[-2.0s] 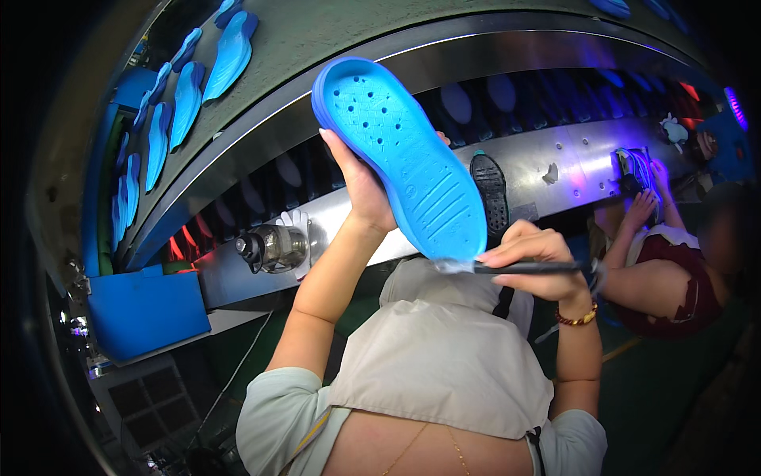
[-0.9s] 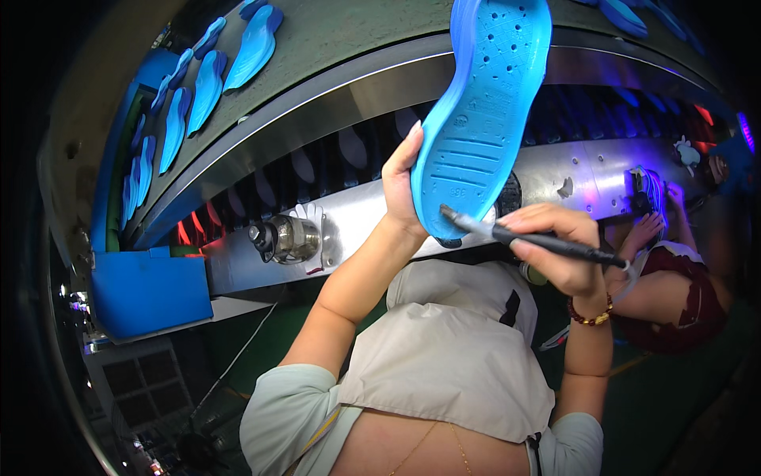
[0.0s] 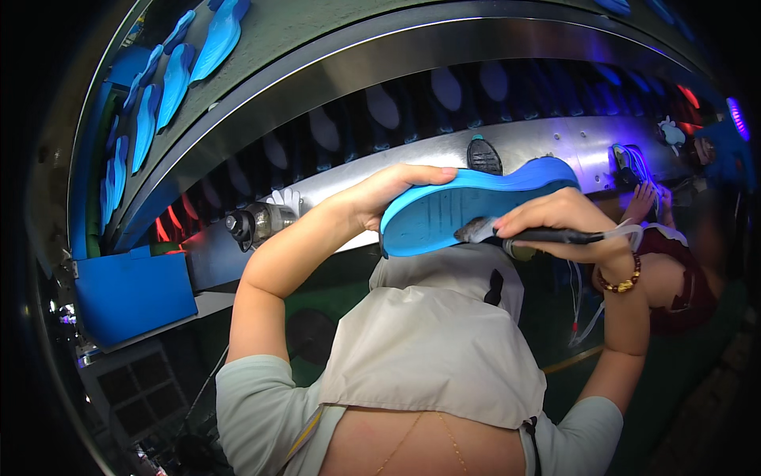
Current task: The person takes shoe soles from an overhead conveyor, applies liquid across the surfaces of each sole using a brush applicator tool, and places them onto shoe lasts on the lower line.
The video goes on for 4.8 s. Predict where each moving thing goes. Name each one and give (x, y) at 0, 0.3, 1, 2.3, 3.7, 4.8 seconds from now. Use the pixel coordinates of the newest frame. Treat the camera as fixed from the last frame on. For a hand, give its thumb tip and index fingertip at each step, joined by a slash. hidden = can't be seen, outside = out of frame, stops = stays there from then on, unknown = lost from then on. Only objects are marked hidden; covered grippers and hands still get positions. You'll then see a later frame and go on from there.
black-handled brush applicator: (529, 234) (535, 213) (517, 163) (497, 248) (555, 202) (534, 139)
blue shoe sole: (476, 208) (462, 194) (458, 180) (449, 123) outside outside
blue shoe sole: hidden hidden hidden hidden outside (475, 176)
left hand: (449, 174)/(464, 194) (426, 169)/(442, 185) (424, 163)/(454, 172) (423, 160)/(432, 131) outside (415, 143)/(500, 153)
right hand: (522, 250)/(510, 237) (525, 226)/(516, 212) (502, 169)/(508, 153) (469, 212)/(466, 200) (560, 208)/(555, 193) (528, 138)/(522, 124)

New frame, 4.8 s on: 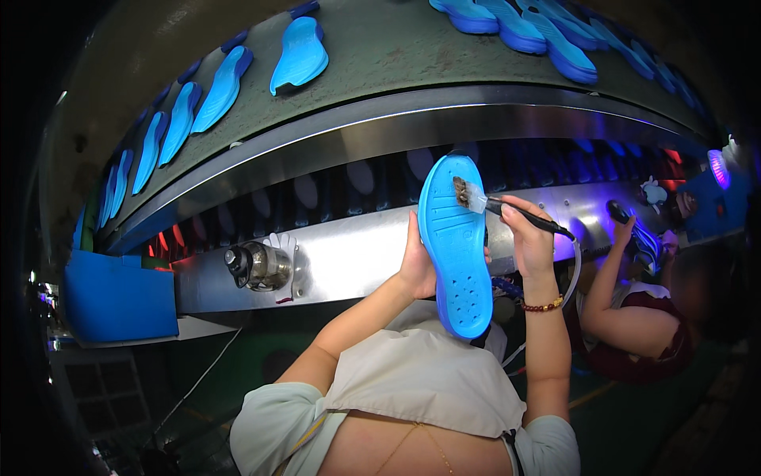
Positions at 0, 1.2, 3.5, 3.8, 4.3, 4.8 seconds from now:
black-handled brush applicator: (511, 212) (494, 277) (491, 255) (487, 251) (503, 266) (507, 260)
blue shoe sole: (457, 244) (420, 211) (424, 158) (436, 161) (433, 184) (438, 180)
left hand: (407, 211)/(481, 223) (364, 195)/(451, 192) (410, 204)/(423, 162) (395, 203)/(421, 163) (424, 117)/(408, 104) (431, 113)/(431, 109)
right hand: (506, 211)/(502, 198) (479, 279)/(471, 261) (493, 259)/(485, 240) (492, 257)/(473, 235) (496, 269)/(483, 250) (505, 262)/(490, 244)

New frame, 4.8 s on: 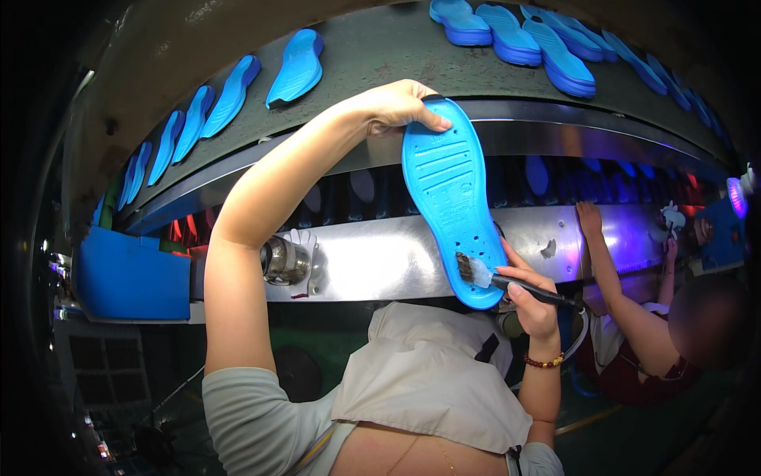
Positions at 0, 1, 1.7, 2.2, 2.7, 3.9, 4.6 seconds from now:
black-handled brush applicator: (515, 286) (522, 283) (525, 285) (513, 270) (522, 289) (538, 307) (511, 261)
blue shoe sole: (453, 200) (462, 203) (464, 204) (468, 185) (482, 165) (479, 250) (469, 251)
left hand: (451, 131)/(452, 124) (442, 106)/(440, 98) (450, 98)/(442, 94) (407, 213)/(493, 197) (418, 189)/(480, 185) (454, 220)/(470, 237) (425, 198)/(487, 211)
right hand: (512, 288)/(499, 267) (522, 289)/(507, 270) (529, 290)/(511, 272) (516, 277)/(503, 254) (513, 292)/(507, 272) (534, 305)/(528, 294) (502, 266)/(502, 253)

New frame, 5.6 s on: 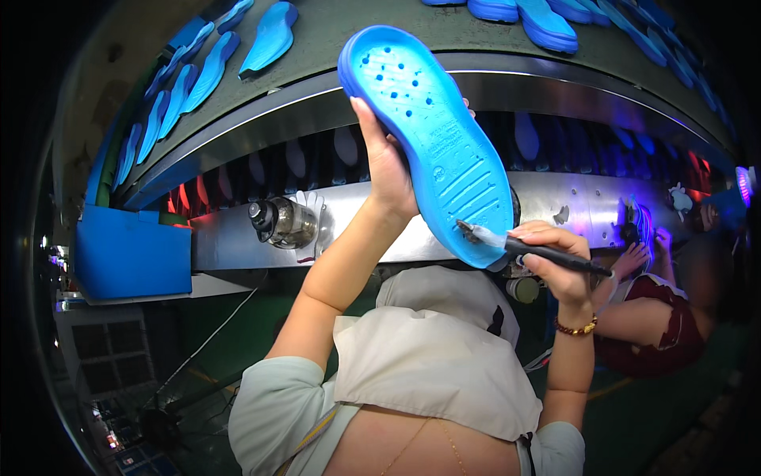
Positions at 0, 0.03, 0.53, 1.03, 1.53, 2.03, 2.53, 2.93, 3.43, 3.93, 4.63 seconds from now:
black-handled brush applicator: (531, 250) (530, 249) (519, 244) (523, 262) (543, 267) (574, 246) (535, 252) (555, 243) (556, 256) (562, 249) (567, 233)
blue shoe sole: (430, 145) (431, 144) (484, 120) (501, 112) (522, 222) (505, 207) (494, 201) (361, 13) (349, 18) stops
blue shoe sole: (492, 10) (492, 10) (492, 10) (492, 10) (492, 10) (492, 10) (492, 10) (492, 10) outside hidden hidden
left hand: (349, 106)/(441, 91) (353, 101)/(445, 90) (426, 146)/(469, 126) (427, 112)/(472, 108) (511, 184)/(516, 202) (478, 171)/(496, 185) (455, 181)/(477, 190) (323, 54)/(365, 32) (536, 36)/(498, 11) (486, 8)/outside (572, 31)/(575, 18)
right hand: (525, 260)/(523, 240) (525, 260)/(523, 240) (512, 258)/(509, 237) (507, 276)/(503, 257) (527, 280)/(519, 265) (561, 254)/(551, 237) (538, 246)/(530, 240) (571, 243)/(559, 233) (566, 253)/(558, 247) (569, 246)/(561, 242) (581, 239)/(575, 233)

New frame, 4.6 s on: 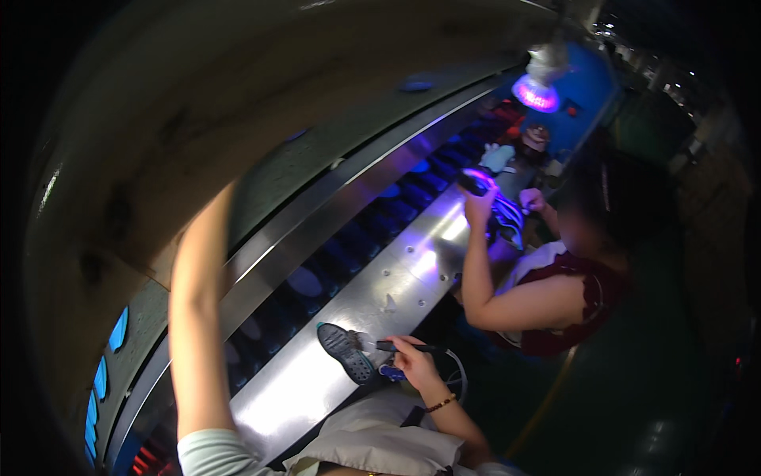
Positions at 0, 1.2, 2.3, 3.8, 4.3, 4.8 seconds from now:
black-handled brush applicator: (390, 345) (365, 346) (327, 443) (324, 433) (321, 416) (321, 445)
blue shoe sole: hidden (181, 376) (264, 411) (203, 416) (200, 408) (254, 406)
left hand: (275, 151)/(274, 130) (204, 414)/(204, 376) (236, 402)/(272, 375) (188, 420)/(211, 370) (182, 405)/(211, 355) (242, 413)/(268, 385)
right hand: (407, 340)/(398, 338) (376, 357)/(367, 337) (319, 443)/(311, 438) (329, 438)/(312, 435) (325, 421)/(312, 412) (322, 450)/(307, 444)

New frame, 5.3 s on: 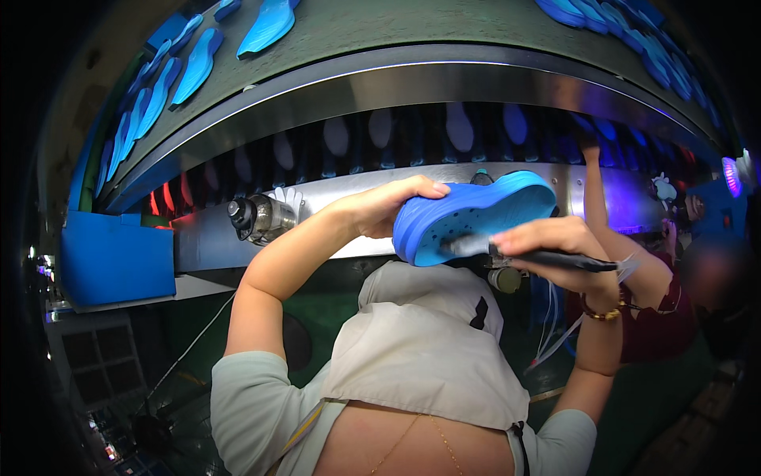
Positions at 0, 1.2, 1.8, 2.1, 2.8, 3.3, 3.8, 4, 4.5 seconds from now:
black-handled brush applicator: (529, 253) (522, 229) (526, 233) (502, 248) (504, 265) (519, 260) (543, 228) (561, 193) (544, 204)
blue shoe sole: (473, 218) (450, 197) (420, 125) (460, 112) (478, 99) (503, 210) (486, 199) (482, 194) (384, 42)
left hand: (445, 187)/(463, 211) (392, 153)/(469, 155) (351, 96)/(427, 87) (411, 143)/(457, 125) (408, 112)/(458, 105) (490, 179)/(491, 202) (465, 169)/(482, 189) (454, 172)/(478, 188) (324, 52)/(378, 39)
right hand: (514, 270)/(506, 257) (493, 248)/(491, 232) (521, 244)/(516, 226) (500, 245)/(496, 226) (484, 272)/(480, 257) (514, 266)/(504, 259) (535, 241)/(524, 223) (552, 189)/(546, 181) (560, 209)/(547, 197)

